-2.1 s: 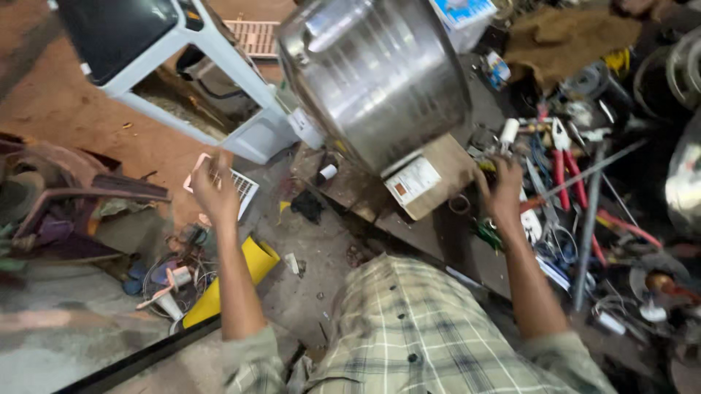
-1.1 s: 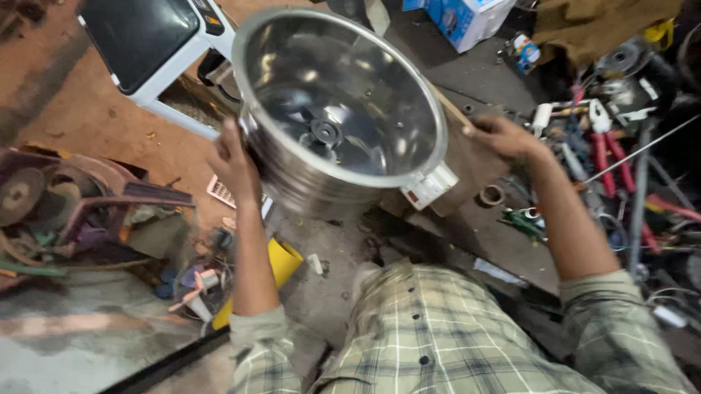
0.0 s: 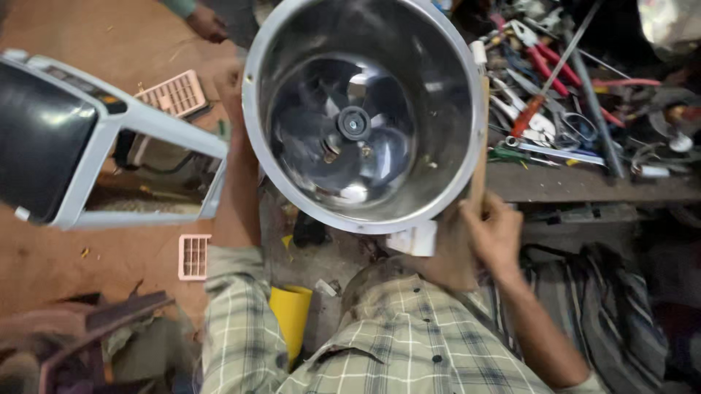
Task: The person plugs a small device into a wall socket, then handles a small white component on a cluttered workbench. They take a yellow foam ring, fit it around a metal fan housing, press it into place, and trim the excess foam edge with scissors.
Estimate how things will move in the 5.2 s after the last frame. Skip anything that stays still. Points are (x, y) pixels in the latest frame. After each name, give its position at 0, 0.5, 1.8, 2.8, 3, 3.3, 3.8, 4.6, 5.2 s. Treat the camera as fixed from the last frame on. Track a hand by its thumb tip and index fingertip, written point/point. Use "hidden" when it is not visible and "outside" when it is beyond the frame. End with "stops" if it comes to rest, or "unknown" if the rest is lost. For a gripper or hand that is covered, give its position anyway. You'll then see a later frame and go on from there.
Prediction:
steel fan housing on wooden base: (361, 115) (388, 92) (390, 81) stops
yellow foam ring: hidden hidden outside outside hidden hidden hidden (544, 121) (531, 162)
left hand: (249, 59)/(254, 82) outside (315, 143)/(322, 142) (414, 100)/(414, 101) (424, 96)/(424, 96) (426, 104)/(426, 103) (518, 74)/(472, 22) (432, 197)/(424, 167) (510, 178)/(511, 136)
right hand: (459, 204)/(468, 195) (416, 241)/(416, 230) outside outside unknown

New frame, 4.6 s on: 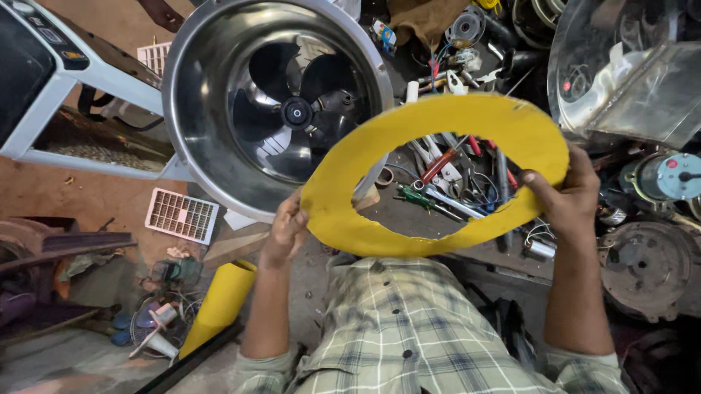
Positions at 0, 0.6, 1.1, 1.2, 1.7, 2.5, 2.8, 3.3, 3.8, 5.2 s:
yellow foam ring: (435, 175) (388, 211) (368, 205) (360, 201) (294, 204) (320, 249) (373, 245) (383, 236) (383, 196) (456, 153)
left hand: (307, 218)/(322, 187) (328, 222)/(352, 184) (308, 178)/(323, 162) (293, 176)/(304, 159) (206, 216)/(204, 204) (227, 266)/(230, 254) (300, 267)/(307, 251) (313, 253)/(319, 237) (323, 192)/(325, 179) (401, 143)/(396, 125)
right hand: (526, 174)/(548, 143) (449, 198)/(459, 169) (461, 176)/(474, 142) (491, 155)/(501, 130) (558, 105)/(575, 86) (399, 89)/(393, 76) (372, 42)/(366, 34) (362, 34)/(361, 30) (409, 15)/(408, 11) (517, 194)/(516, 185)

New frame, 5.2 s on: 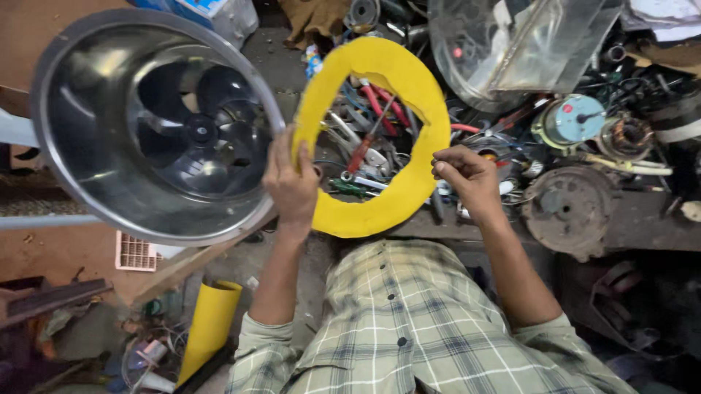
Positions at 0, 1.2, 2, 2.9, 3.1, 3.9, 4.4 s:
yellow foam ring: (370, 138) (347, 168) stops
small metal bolt with nut: (435, 162) (404, 174) (424, 145) (457, 205) (457, 206) (465, 217) (462, 217)
left hand: (301, 141)/(290, 125) (398, 176)/(402, 174) (417, 151)/(419, 146) (451, 203)/(453, 202) (453, 204)/(455, 202) (459, 209)/(461, 212) (456, 211)/(458, 212)
right hand: (438, 166)/(436, 157) (412, 180)/(409, 175) (431, 149)/(432, 144) (464, 211)/(463, 204) (466, 208)/(463, 203) (475, 221)/(475, 213) (473, 214)/(473, 208)

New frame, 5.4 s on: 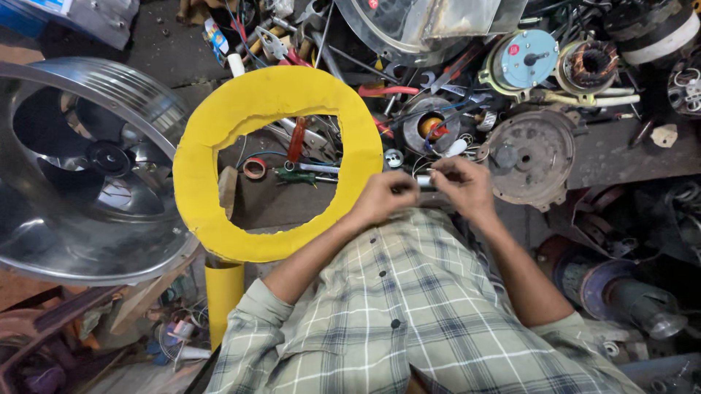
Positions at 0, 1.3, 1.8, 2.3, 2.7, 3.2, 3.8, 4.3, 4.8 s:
yellow foam ring: (278, 164) (278, 164) (278, 164) (278, 164) (278, 164) (278, 164) (278, 164) (299, 153) (296, 133)
round steel lid with rectangular chute: (427, 20) outside (459, 0) (473, 48) (484, 59) (500, 132) (479, 91) (507, 75) (506, 72)
small metal bolt with nut: (429, 172) hidden hidden hidden outside outside hidden hidden hidden
left hand: (412, 193)/(412, 190) outside outside (403, 18)/outside (409, 24)/outside (429, 79)/(434, 45) (250, 133)/(225, 104) (233, 233)/(212, 244) (201, 218)/(215, 192)
right hand: (433, 174)/(434, 168) outside outside outside outside (493, 10)/outside outside outside outside

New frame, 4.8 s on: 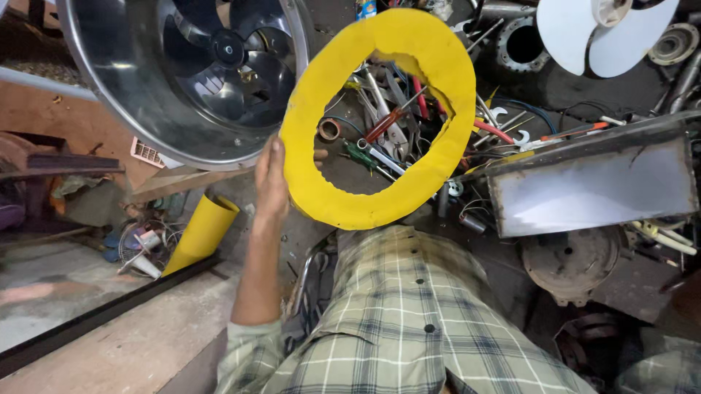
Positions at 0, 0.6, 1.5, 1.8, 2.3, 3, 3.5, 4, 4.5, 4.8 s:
yellow foam ring: (379, 120) (498, 2) (590, 105) (588, 116) (612, 105) (654, 116) (636, 114) (619, 144) (591, 147) (591, 147)
round steel lid with rectangular chute: (589, 170) (584, 180) (618, 178) (615, 183) (616, 182) (636, 205) (624, 195) (620, 202) stops
left hand: (277, 142)/(294, 128) (465, 60)/(478, 15) (582, 119)/(635, 98) (575, 136)/(631, 116) (593, 107)/(630, 95) (636, 177)/(689, 146) (599, 166)/(667, 118) (607, 175)/(659, 143) (602, 134)/(633, 121) (607, 150)/(643, 135)
right hand: (658, 129)/(668, 126) (605, 131)/(646, 106) (628, 126)/(693, 105) (627, 137)/(691, 106) (643, 138)/(700, 104) (659, 171)/outside (647, 150)/outside (651, 166)/(700, 146) stops

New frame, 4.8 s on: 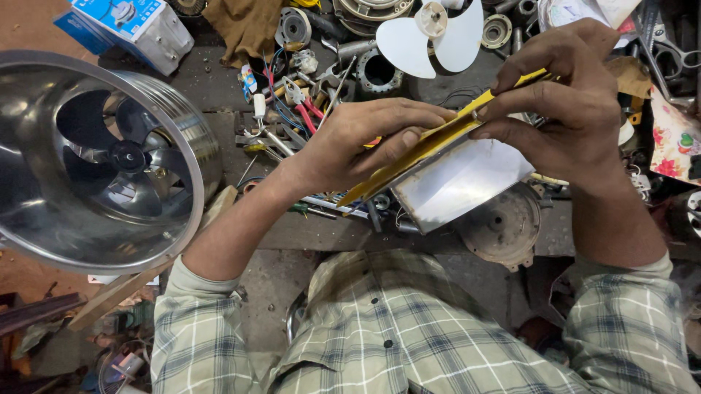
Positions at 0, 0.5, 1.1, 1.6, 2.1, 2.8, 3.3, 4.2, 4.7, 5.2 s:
yellow foam ring: (447, 134) (462, 125) (454, 117) (426, 106) (257, 149) (218, 123) (237, 145) (239, 159) (226, 152) (118, 153)
round steel lid with rectangular chute: (457, 172) (457, 173) (458, 170) (425, 173) (372, 149) (310, 147) (316, 177) (322, 184) (321, 175) (275, 157)
left hand: (418, 139)/(441, 118) (424, 154)/(447, 134) (444, 146)/(446, 104) (404, 139)/(416, 104) (276, 165)/(258, 139) (278, 238)/(256, 234) (273, 258)/(252, 251) (261, 268)/(267, 259) (259, 262)/(266, 256) (163, 254)/(174, 241)
right hand: (472, 135)/(488, 108) (476, 138)/(494, 104) (479, 121)/(483, 92) (451, 119)/(452, 90) (281, 136)/(277, 120) (260, 234)/(245, 224) (260, 258)/(233, 258) (386, 187)/(402, 143) (392, 153)/(406, 107) (406, 75)/(376, 86)

